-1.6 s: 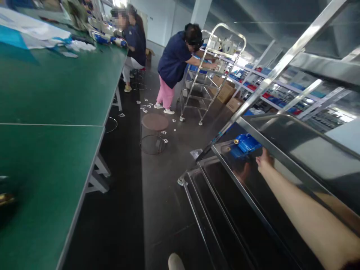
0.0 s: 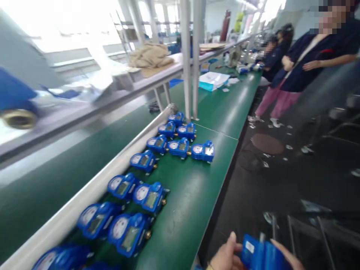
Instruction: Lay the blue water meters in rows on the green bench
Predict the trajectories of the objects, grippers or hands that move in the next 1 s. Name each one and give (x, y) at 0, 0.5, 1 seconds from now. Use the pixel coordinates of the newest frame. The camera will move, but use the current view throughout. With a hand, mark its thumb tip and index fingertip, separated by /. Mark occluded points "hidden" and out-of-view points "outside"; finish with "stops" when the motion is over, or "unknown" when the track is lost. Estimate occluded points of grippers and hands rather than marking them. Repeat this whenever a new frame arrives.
blue water meter: (262, 255) (198, 203) (178, 176)
left hand: (230, 235)/(243, 253) (187, 201)/(192, 197) (174, 183)/(175, 185)

